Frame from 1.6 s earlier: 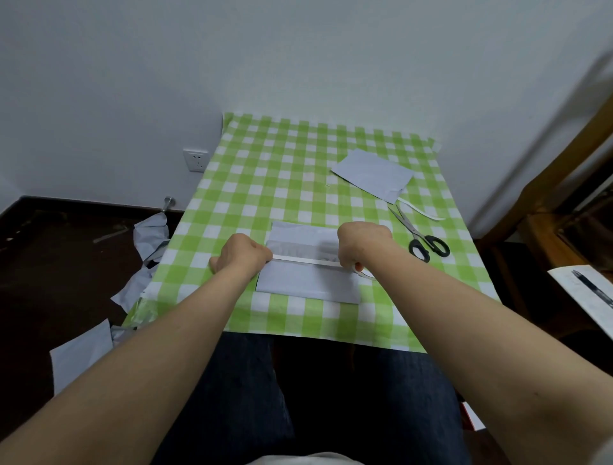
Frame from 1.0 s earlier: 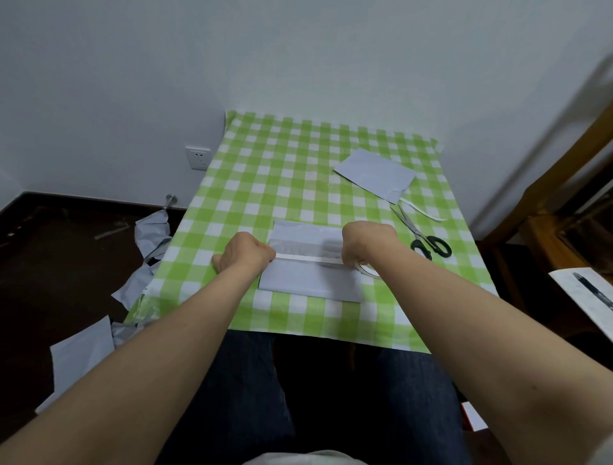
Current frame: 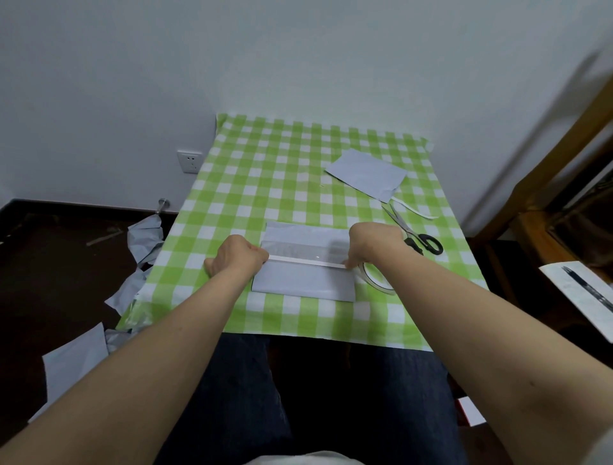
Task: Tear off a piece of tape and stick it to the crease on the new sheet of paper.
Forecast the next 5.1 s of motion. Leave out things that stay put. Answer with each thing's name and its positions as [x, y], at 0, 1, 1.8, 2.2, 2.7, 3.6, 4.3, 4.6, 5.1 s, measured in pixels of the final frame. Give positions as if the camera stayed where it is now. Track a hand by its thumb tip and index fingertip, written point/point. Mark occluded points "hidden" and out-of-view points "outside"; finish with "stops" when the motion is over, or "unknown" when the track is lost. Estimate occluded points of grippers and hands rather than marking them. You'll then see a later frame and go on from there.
folded grey-white paper sheet: [305, 262] [305, 262] [305, 262] [305, 262] [305, 262] [303, 253] [307, 258] [301, 233] [303, 226]
roll of white double-sided tape: [379, 274] [376, 275] [373, 276] [373, 275] [375, 276] [395, 268] [383, 265] [381, 267] [338, 270]
left hand: [256, 251]/[256, 258] [256, 251]/[256, 257] [259, 255]/[253, 256] [257, 249]/[268, 234] [315, 274]/[322, 262] [339, 257]/[334, 245] [357, 286]/[344, 267] [309, 276]/[320, 269] [320, 241]/[326, 259]
right hand: [348, 263]/[360, 252] [353, 258]/[356, 250] [354, 259]/[353, 250] [357, 255]/[354, 249] [355, 255]/[356, 249] [376, 241]/[373, 250] [373, 248]/[366, 244] [365, 255]/[360, 247] [327, 248]/[326, 248]

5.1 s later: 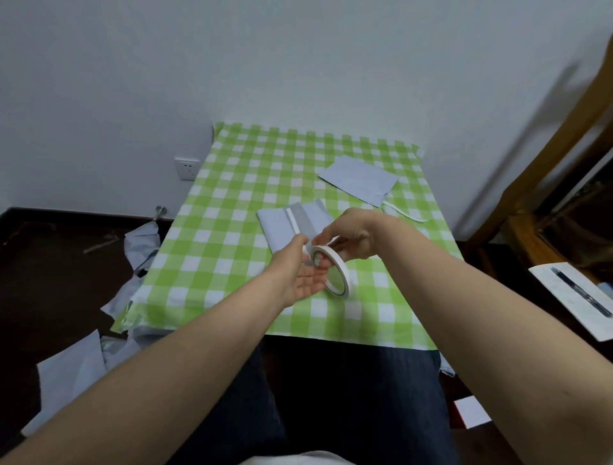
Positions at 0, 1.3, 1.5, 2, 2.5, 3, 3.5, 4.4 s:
roll of white double-sided tape: [330, 270] [324, 285] [323, 288] [319, 291] stops
black-handled scissors: hidden [403, 229] [376, 216] [355, 247] [355, 248] [348, 249] [345, 248] [351, 231]
left hand: [312, 242]/[318, 260] [309, 260]/[322, 264] [306, 262]/[320, 264] [305, 274]/[314, 269] [305, 276]/[313, 271] [305, 275]/[312, 272] [307, 274]/[313, 271] [311, 275]/[314, 270]
right hand: [319, 249]/[319, 250] [403, 246]/[414, 242] [381, 242]/[384, 242] [356, 266]/[374, 273] [364, 266]/[387, 272] [355, 268]/[377, 269] [345, 260]/[371, 261] [345, 246]/[366, 254]

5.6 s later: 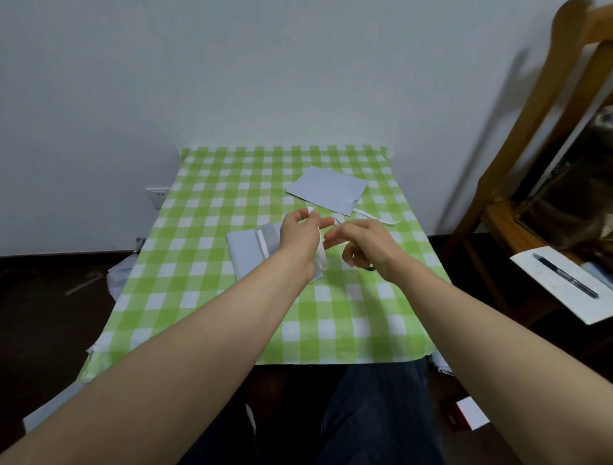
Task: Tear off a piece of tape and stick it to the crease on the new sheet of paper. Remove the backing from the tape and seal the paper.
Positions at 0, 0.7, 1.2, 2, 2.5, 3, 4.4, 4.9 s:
folded grey-white paper sheet: [261, 250] [261, 250] [261, 250] [272, 257] [283, 267] [282, 269] [281, 274] [281, 274]
roll of white double-sided tape: [319, 252] [351, 220] [385, 219] [385, 234] stops
left hand: [314, 210]/[313, 210] [338, 206]/[334, 215] [324, 205]/[321, 213] [245, 254]/[226, 237] [243, 255]/[225, 236] [272, 279]/[285, 259] [278, 283]/[281, 265] [288, 286]/[291, 263]
right hand: [333, 234]/[326, 241] [344, 240]/[341, 234] [385, 234]/[388, 242] [304, 259]/[309, 260] [309, 243]/[303, 246] [300, 259]/[284, 256] [321, 286]/[311, 276] [304, 284]/[296, 274]

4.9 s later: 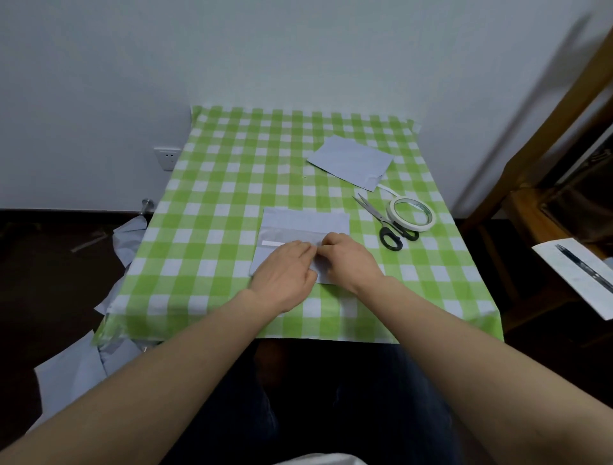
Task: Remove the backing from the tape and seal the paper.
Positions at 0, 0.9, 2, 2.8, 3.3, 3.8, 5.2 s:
left hand: [311, 261]/[314, 238] [271, 266]/[271, 260] [265, 246]/[257, 232] [266, 247]/[258, 232] [265, 247]/[257, 232] [263, 246]/[258, 239] [265, 238]/[258, 233]
right hand: [326, 260]/[317, 249] [322, 244]/[315, 246] [261, 241]/[259, 239] [265, 242]/[265, 238] [263, 240]/[262, 239] [264, 239]/[264, 239] [277, 234]/[267, 237]

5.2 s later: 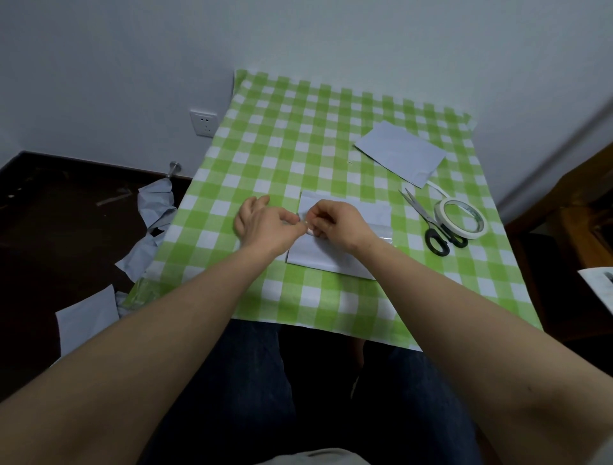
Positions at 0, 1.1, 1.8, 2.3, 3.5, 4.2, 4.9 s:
strip of white-backed tape: [312, 231] [312, 231] [312, 231] [312, 231] [368, 228] [364, 228] [360, 224]
left hand: [307, 223]/[299, 217] [382, 246]/[384, 228] [390, 249]/[381, 232] [380, 236]/[378, 233] [389, 228]/[386, 227] [380, 225]/[384, 231] [379, 226]/[380, 227]
right hand: [319, 221]/[310, 222] [416, 243]/[408, 250] [401, 241]/[402, 244] [414, 246]/[404, 252] [389, 239]/[385, 234] [384, 235]/[385, 233] [382, 229]/[379, 231]

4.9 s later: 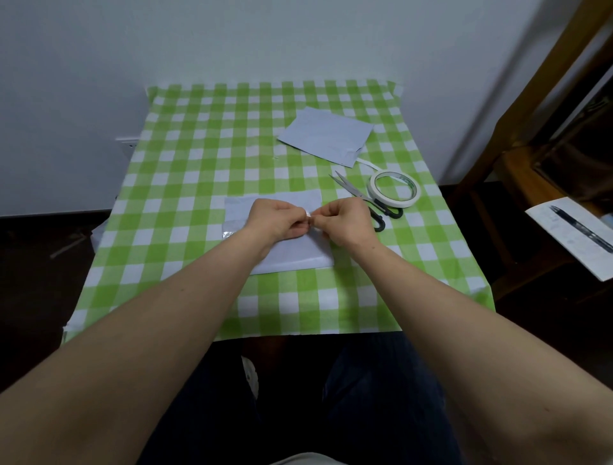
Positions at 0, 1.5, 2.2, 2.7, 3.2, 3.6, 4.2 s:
strip of white-backed tape: [308, 216] [310, 219] [308, 219] [297, 238] [299, 240] [300, 241] [284, 240]
left hand: [306, 217]/[306, 218] [301, 222]/[307, 223] [300, 219]/[305, 222] [300, 221]/[305, 223] [301, 223]/[307, 225] [301, 223]/[308, 225] [280, 207]/[288, 216]
right hand: [311, 219]/[310, 222] [310, 219]/[311, 223] [314, 216]/[316, 223] [332, 201]/[318, 225] [332, 217]/[330, 229] [338, 213]/[318, 214] [328, 237]/[320, 233]

